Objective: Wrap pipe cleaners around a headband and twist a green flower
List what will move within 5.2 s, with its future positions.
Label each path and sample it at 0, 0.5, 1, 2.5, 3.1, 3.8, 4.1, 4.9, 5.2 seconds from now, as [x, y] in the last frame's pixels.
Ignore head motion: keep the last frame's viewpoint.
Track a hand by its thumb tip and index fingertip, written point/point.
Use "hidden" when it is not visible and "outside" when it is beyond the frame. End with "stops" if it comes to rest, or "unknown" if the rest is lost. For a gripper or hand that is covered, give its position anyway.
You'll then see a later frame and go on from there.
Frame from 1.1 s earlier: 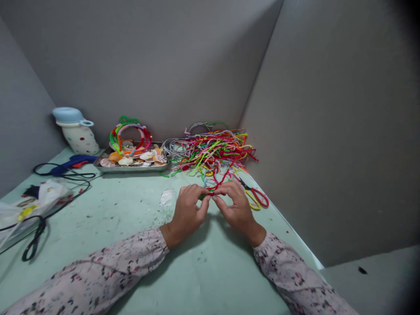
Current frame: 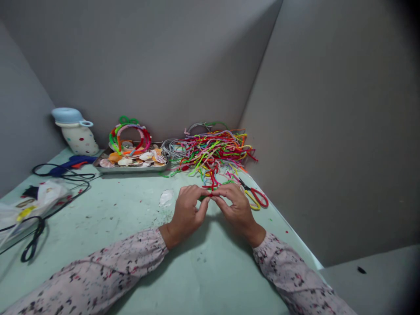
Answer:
long red pipe cleaner: [214, 180] [213, 181] [211, 181] [212, 182] [212, 181] [214, 180] [216, 180] [225, 180] [231, 181]

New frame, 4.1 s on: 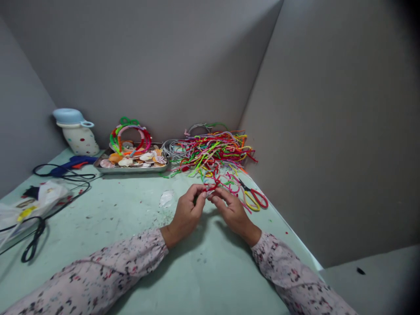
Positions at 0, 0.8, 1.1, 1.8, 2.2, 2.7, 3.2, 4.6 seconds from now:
headband wrapped in multicolored pipe cleaners: [209, 192] [213, 194] [212, 195] [210, 193] [210, 186] [203, 180] [195, 183] [199, 186]
long red pipe cleaner: [216, 181] [225, 181] [231, 181] [248, 200] [236, 175] [236, 188] [229, 164] [241, 168]
left hand: [206, 194]/[209, 192] [211, 201]/[216, 197] [210, 200]/[214, 196] [207, 195]/[210, 191] [201, 186]/[204, 184] [198, 169]/[201, 171] [190, 167]/[190, 171] [198, 169]/[199, 174]
right hand: [213, 198]/[208, 192] [217, 198]/[211, 187] [216, 200]/[214, 189] [216, 201]/[216, 194] [238, 180]/[232, 170] [209, 175]/[203, 159] [197, 166]/[193, 161] [202, 170]/[202, 170]

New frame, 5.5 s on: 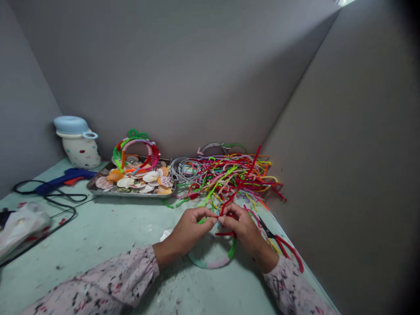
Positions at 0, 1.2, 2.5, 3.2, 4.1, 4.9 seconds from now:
headband wrapped in multicolored pipe cleaners: [213, 242] [212, 248] [212, 223] [211, 223] [214, 221] [213, 218]
long red pipe cleaner: [241, 183] [227, 187] [229, 172] [227, 174] [230, 172] [223, 181]
left hand: [216, 218]/[218, 221] [217, 223]/[221, 228] [213, 210]/[217, 212] [213, 212]/[217, 216] stops
right hand: [220, 218]/[224, 216] [221, 218]/[223, 223] [219, 205]/[219, 210] stops

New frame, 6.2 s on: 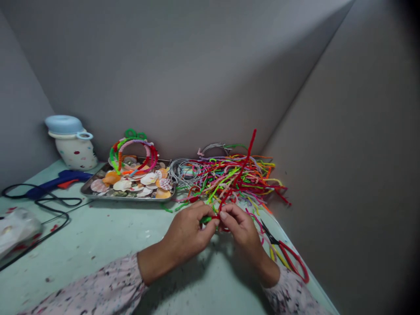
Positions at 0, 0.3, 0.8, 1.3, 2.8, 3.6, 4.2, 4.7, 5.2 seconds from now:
headband wrapped in multicolored pipe cleaners: [212, 223] [212, 223] [211, 222] [211, 222] [213, 221] [213, 221] [208, 222] [198, 227] [205, 233]
long red pipe cleaner: [240, 172] [237, 173] [231, 172] [220, 178] [219, 187] [221, 190] [223, 198] [219, 206] [224, 212]
left hand: [215, 220]/[216, 226] [212, 218]/[216, 224] [211, 215]/[214, 222] [210, 216]/[214, 222] [212, 217]/[216, 222] [212, 216]/[217, 221] [211, 201]/[211, 208] [205, 201]/[208, 202] [205, 204]/[204, 211]
right hand: [221, 213]/[220, 218] [221, 213]/[222, 216] [220, 217]/[218, 214] [220, 216]/[218, 212] [221, 215]/[217, 211] [221, 215]/[218, 213] [220, 214]/[221, 197] [223, 245]/[226, 229] [233, 233]/[228, 228]

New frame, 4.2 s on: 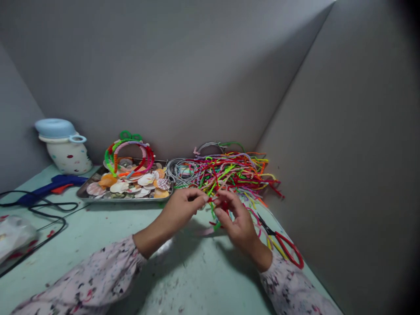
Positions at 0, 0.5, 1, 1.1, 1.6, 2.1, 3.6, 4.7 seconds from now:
headband wrapped in multicolored pipe cleaners: [207, 218] [198, 223] [204, 229] [206, 230] [209, 228] [207, 233] [198, 196] [199, 192]
long red pipe cleaner: [220, 194] [217, 203] [222, 208] [223, 206] [224, 203] [238, 216] [254, 189] [251, 186]
left hand: [209, 198]/[209, 205] [203, 199]/[207, 199] [203, 201]/[202, 208] [203, 202]/[203, 209] [206, 200]/[208, 205] [207, 201]/[209, 208] [203, 206]/[210, 206] [209, 206]/[209, 211]
right hand: [218, 210]/[219, 193] [222, 239]/[224, 224] [231, 227]/[226, 223] [231, 226]/[228, 221] [218, 205]/[215, 211] [214, 208]/[212, 206] [217, 208]/[218, 208] [217, 207]/[216, 206]

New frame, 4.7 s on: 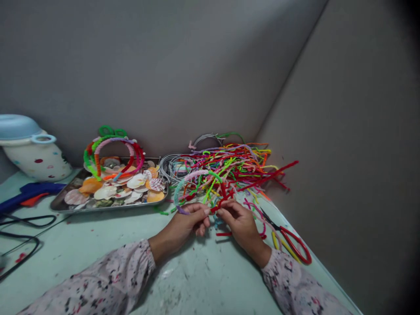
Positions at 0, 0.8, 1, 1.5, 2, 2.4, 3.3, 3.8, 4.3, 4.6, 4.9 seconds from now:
headband wrapped in multicolored pipe cleaners: [198, 193] [206, 205] [206, 205] [210, 215] [210, 224] [210, 226] [213, 234] [214, 234] [212, 233] [210, 231] [207, 224]
long red pipe cleaner: [259, 183] [274, 215] [272, 211] [275, 242] [259, 262] [259, 264] [252, 266] [250, 267] [252, 267] [250, 266] [248, 265]
left hand: [211, 210]/[211, 215] [212, 211]/[213, 218] [211, 212]/[213, 217] [211, 219]/[215, 218] [212, 215]/[214, 215] stops

